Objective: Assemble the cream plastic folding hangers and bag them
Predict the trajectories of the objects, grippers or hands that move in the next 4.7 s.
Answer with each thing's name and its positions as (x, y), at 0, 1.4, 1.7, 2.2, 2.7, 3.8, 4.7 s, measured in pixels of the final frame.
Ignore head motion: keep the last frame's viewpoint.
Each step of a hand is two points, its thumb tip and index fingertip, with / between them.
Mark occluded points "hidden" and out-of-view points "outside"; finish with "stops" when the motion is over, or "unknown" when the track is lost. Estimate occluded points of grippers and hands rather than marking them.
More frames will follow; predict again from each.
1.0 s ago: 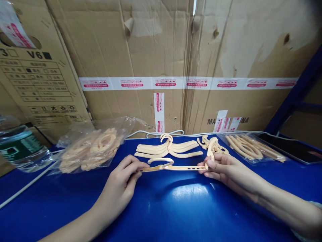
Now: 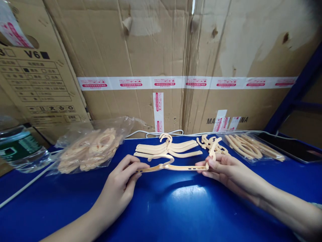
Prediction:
cream plastic hanger: (164, 166) (163, 166) (163, 168) (165, 168) (165, 155) (167, 188) (172, 177)
cream hanger end piece: (212, 152) (210, 150) (210, 150) (215, 150) (220, 147) (230, 159) (238, 189)
left hand: (138, 169)/(149, 169) (137, 168)/(147, 169) (137, 169)/(149, 168) (139, 171)/(150, 170) (142, 171)/(151, 170) (139, 184)/(144, 191) (144, 184)/(147, 190)
right hand: (204, 159)/(202, 164) (203, 158)/(204, 162) (202, 158)/(205, 163) (207, 158)/(206, 163) (209, 154)/(213, 160) (233, 162)/(231, 173) (238, 186)/(239, 184)

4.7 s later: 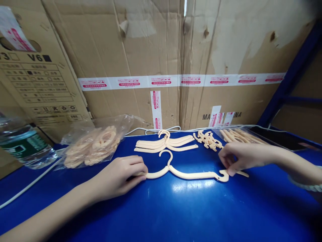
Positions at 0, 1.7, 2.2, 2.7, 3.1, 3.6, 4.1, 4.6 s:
cream plastic hanger: (169, 167) (167, 159) (167, 159) (167, 159) (166, 158) stops
cream hanger end piece: (227, 175) (219, 164) (219, 164) (219, 164) (213, 166) (210, 159) stops
right hand: (228, 173)/(229, 171) (216, 134)/(221, 139) (215, 137)/(219, 142) (214, 152)/(212, 151) (216, 166)/(216, 164) (208, 153)/(209, 150) (196, 148)/(192, 146) (195, 149)/(195, 150)

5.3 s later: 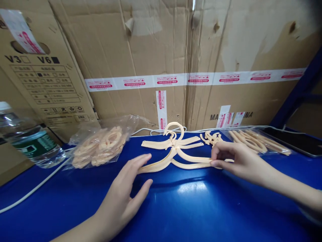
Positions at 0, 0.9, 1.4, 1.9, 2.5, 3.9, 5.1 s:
cream plastic hanger: (175, 149) (169, 159) (168, 159) (166, 158) (166, 158) (168, 156) (169, 166)
cream hanger end piece: hidden hidden (223, 135) (221, 138) (225, 142) (220, 143) (224, 170)
left hand: (147, 177)/(152, 159) (149, 178)/(163, 171) (151, 179)/(162, 171) (146, 174)/(158, 170) (146, 174)/(156, 168) (145, 177)/(158, 171) (142, 174)/(150, 174)
right hand: (209, 162)/(215, 164) (216, 144)/(209, 142) (222, 135)/(219, 135) (222, 139)/(223, 135) (214, 152)/(219, 151) (208, 156)/(213, 158) (224, 166)/(227, 168)

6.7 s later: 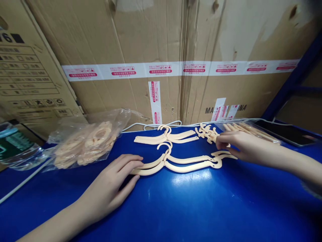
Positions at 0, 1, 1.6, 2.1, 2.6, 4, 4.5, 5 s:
cream plastic hanger: (167, 138) (167, 138) (167, 138) (167, 138) (167, 138) (160, 138) (161, 145) (161, 148)
cream hanger end piece: hidden hidden hidden hidden hidden (224, 122) (212, 140) (219, 139)
left hand: (136, 175)/(145, 168) (135, 173)/(143, 169) (134, 174)/(139, 178) (134, 173)/(141, 172) (134, 166)/(140, 157) (139, 157)/(139, 158) (137, 166)/(145, 160) (139, 166)/(145, 161)
right hand: (226, 147)/(222, 152) (208, 161)/(207, 162) (208, 161)/(208, 162) (218, 132)/(216, 133) (209, 139)/(201, 139) (222, 124)/(214, 116) (211, 140)/(211, 139) (208, 149)/(206, 145)

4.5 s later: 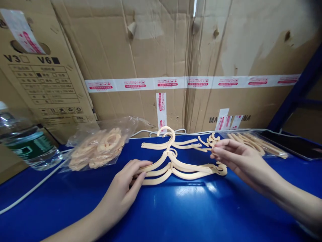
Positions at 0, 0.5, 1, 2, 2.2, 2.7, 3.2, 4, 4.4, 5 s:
cream plastic hanger: (167, 153) (167, 155) (170, 162) (169, 154) (168, 152) (167, 158) (170, 180) (173, 171) stops
cream hanger end piece: (216, 150) (222, 149) (218, 152) (227, 148) (225, 146) (233, 146) (232, 179) (230, 175) stops
left hand: (145, 171)/(152, 166) (147, 171)/(152, 167) (147, 172)/(152, 169) (148, 176)/(154, 171) (149, 178)/(154, 169) (142, 175)/(149, 174) (143, 187)/(150, 193) (144, 182)/(151, 183) (144, 181)/(152, 181) (145, 181)/(152, 180)
right hand: (215, 149)/(216, 148) (212, 158)/(210, 155) (212, 162)/(213, 165) (213, 158)/(219, 160) (213, 155)/(217, 156) (232, 143)/(226, 142) (232, 178)/(233, 179) (238, 174)/(227, 165) (235, 175)/(225, 169) (233, 179)/(224, 168)

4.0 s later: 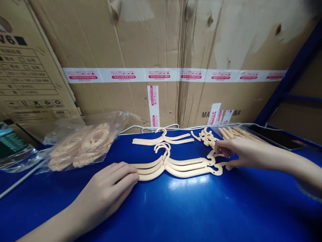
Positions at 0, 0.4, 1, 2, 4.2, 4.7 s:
cream hanger end piece: (219, 167) (221, 170) (219, 169) hidden (217, 160) (217, 160)
right hand: (227, 166)/(217, 158) (225, 167)/(215, 162) (223, 171)/(215, 161) (202, 166)/(200, 160) (212, 135)/(208, 135) (207, 139)/(200, 141)

